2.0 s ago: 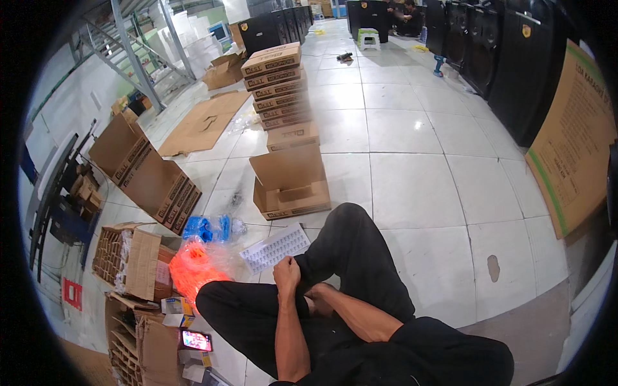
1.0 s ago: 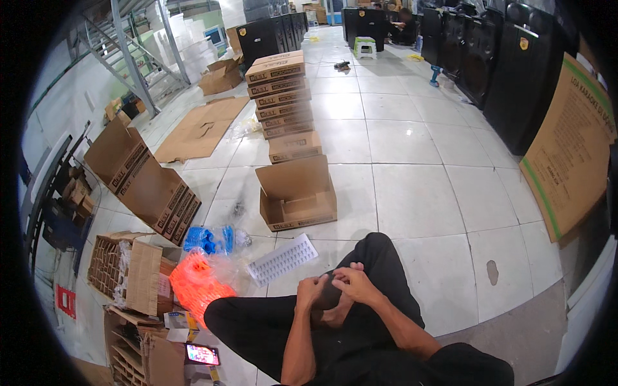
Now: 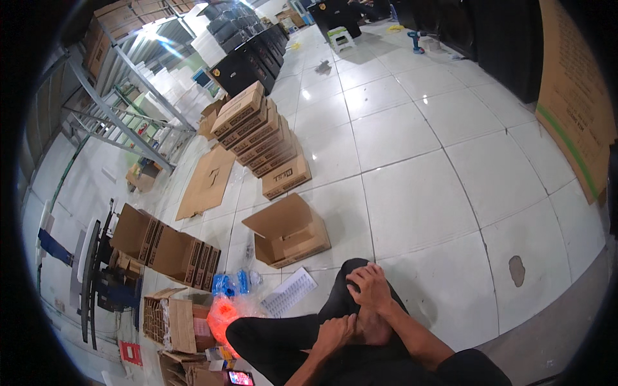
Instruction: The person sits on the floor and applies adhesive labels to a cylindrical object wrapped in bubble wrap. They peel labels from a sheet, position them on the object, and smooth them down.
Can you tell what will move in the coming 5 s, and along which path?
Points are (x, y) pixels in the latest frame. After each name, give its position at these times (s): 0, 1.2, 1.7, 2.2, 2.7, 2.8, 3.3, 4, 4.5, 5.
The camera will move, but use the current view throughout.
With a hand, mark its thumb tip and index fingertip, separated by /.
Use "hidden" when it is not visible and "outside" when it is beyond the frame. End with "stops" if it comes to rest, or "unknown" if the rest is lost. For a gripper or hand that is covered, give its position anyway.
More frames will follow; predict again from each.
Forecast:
black microphone in bubble wrap sleeve: hidden hidden hidden outside outside outside (213, 350) (273, 344) (271, 327) (279, 318)
left hand: (355, 319)/(347, 326) (237, 320)/(238, 321) outside outside outside outside (206, 359)/(212, 357) (246, 329)/(251, 322) (250, 310)/(258, 312) (277, 336)/(272, 330)
right hand: (350, 285)/(350, 275) (354, 272)/(357, 266) (359, 258)/(367, 249) (369, 257)/(378, 244) (400, 248)/(406, 240) (376, 266)/(384, 255) (323, 325)/(338, 284) (291, 369)/(296, 357) (278, 337)/(283, 344) (291, 327)/(294, 328)

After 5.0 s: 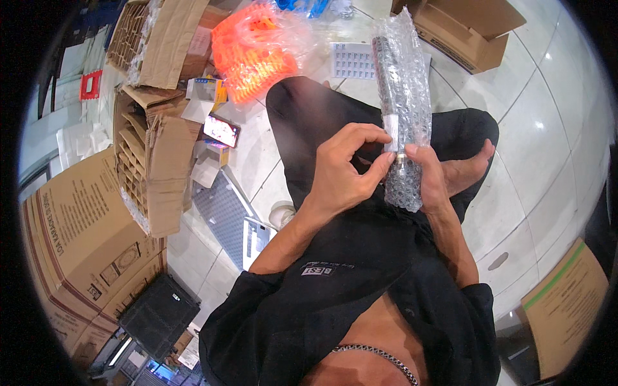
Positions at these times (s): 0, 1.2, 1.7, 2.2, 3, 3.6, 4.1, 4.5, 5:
black microphone in bubble wrap sleeve: (401, 121) (401, 121) (403, 121) (396, 129) (466, 135) (446, 136) (439, 134) (450, 119) (414, 169)
left hand: (388, 154)/(385, 139) (382, 159)/(378, 151) (380, 155)/(376, 151) (374, 148)/(371, 144) (300, 37)/(299, 36) (347, 23)/(347, 20) (347, 29)/(341, 14) (415, 44)/(409, 37) (421, 182)/(420, 175)
right hand: (407, 148)/(391, 137) (397, 162)/(403, 123) (397, 160)/(403, 123) (402, 159)/(385, 142) (474, 170)/(455, 154) (478, 180)/(447, 167) (462, 181)/(438, 162) (435, 161)/(425, 137) (419, 202)/(408, 183)

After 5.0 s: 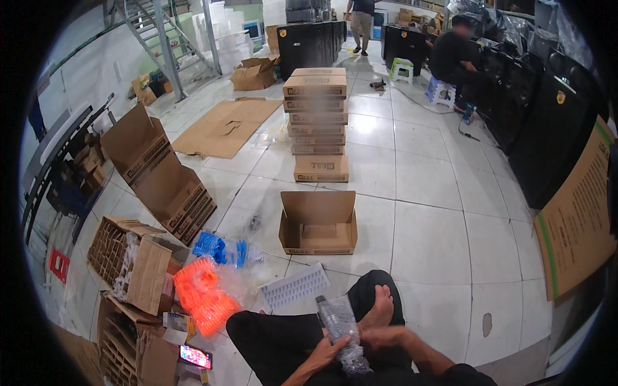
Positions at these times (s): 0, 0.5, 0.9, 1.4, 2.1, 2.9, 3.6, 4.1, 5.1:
black microphone in bubble wrap sleeve: (342, 335) (346, 332) (334, 329) (329, 312) (312, 297) (321, 306) (329, 311) (331, 313) (350, 303)
left hand: (350, 339)/(351, 336) (323, 323)/(329, 316) (335, 309)/(323, 308) (315, 278)/(306, 279) (288, 267)/(290, 245) (289, 304)/(301, 290) (295, 305)/(305, 295) (302, 308)/(307, 298) (329, 272)/(322, 270)
right hand: (360, 351)/(345, 345) (334, 341)/(332, 336) (328, 342)/(328, 334) (320, 314)/(316, 312) (307, 311)/(313, 300) (312, 313)/(319, 304) (313, 312)/(320, 303) (315, 314)/(323, 304) (276, 328)/(272, 316)

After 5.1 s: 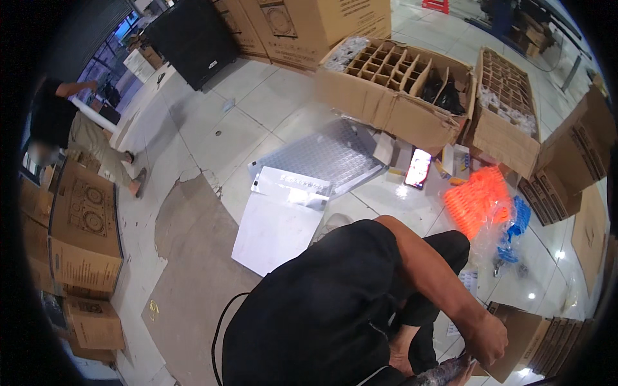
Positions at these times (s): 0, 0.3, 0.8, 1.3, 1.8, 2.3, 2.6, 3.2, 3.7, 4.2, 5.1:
black microphone in bubble wrap sleeve: (446, 372) (448, 373) (450, 367) (442, 370) (424, 369) (441, 361) (439, 361) (434, 359) (432, 359) (433, 362) (430, 357)
left hand: (478, 359)/(482, 354) (482, 359)/(486, 356) (476, 353)/(485, 348) (467, 357)/(475, 352) (458, 352)/(464, 348) (463, 342)/(470, 352) (459, 343)/(466, 352) (456, 345)/(462, 351) (455, 345)/(462, 348) (458, 344)/(466, 354) (457, 343)/(464, 344)
right hand: (464, 305)/(469, 296) (460, 302)/(465, 293) (456, 300)/(461, 292) (458, 309)/(463, 301) (457, 355)/(459, 347) (448, 354)/(445, 350) (447, 354)/(444, 349) (442, 352)/(437, 349) (441, 352)/(435, 349) (445, 356)/(439, 345) (440, 350)/(431, 341)

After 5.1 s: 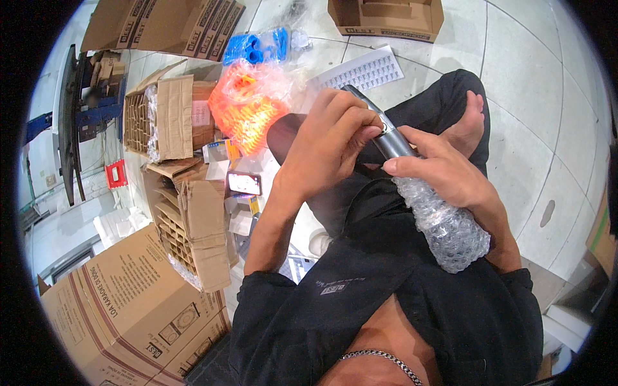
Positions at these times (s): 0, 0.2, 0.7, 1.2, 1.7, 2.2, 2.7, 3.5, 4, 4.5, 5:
black microphone in bubble wrap sleeve: (408, 169) (410, 172) (402, 172) (391, 188) (394, 184) (391, 183) (398, 172) (411, 157) (403, 156) (416, 145) (430, 119)
small silver sticker: (384, 124) (383, 129) (378, 129) (360, 152) (368, 144) (363, 139) (370, 128) (248, 122) (354, 125) (323, 95) hidden
left hand: (376, 132)/(374, 120) (374, 142)/(373, 127) (374, 139)/(368, 127) (349, 138)/(347, 125) (364, 160)/(361, 147) (364, 145)/(356, 140) (325, 133)/(317, 114) (245, 126)/(254, 120) (340, 131)/(350, 125) (314, 98)/(321, 99) (300, 47)/(300, 48)
right hand: (390, 164)/(393, 154) (389, 167)/(390, 158) (384, 171)/(392, 162) (375, 192)/(381, 180) (378, 188)/(386, 175) (377, 187)/(393, 178) (387, 181)/(395, 150) (395, 171)/(403, 135) (386, 181)/(398, 139) (404, 142)/(403, 129) (432, 115)/(415, 118)

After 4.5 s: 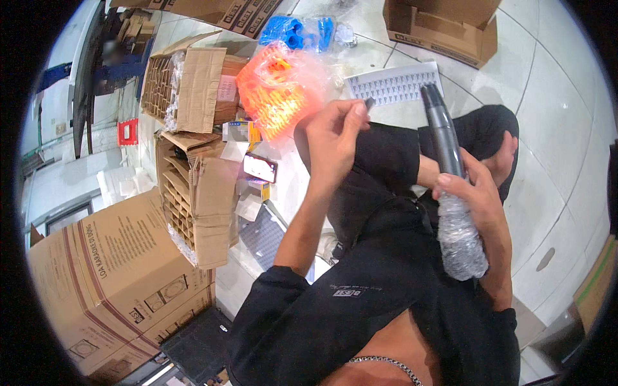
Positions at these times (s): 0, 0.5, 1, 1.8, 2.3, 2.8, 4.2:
black microphone in bubble wrap sleeve: (451, 179) (465, 151) (463, 145) stops
left hand: (360, 105)/(365, 107) (346, 42)/(345, 42) (349, 53)/(348, 51) (343, 47)/(343, 51) (344, 41)/(342, 39) (345, 41)/(344, 41) (346, 45)/(350, 42)
right hand: (443, 176)/(441, 157) (469, 148)/(449, 144) (470, 147)/(448, 146) (467, 154)/(446, 149) (467, 151)/(447, 149) stops

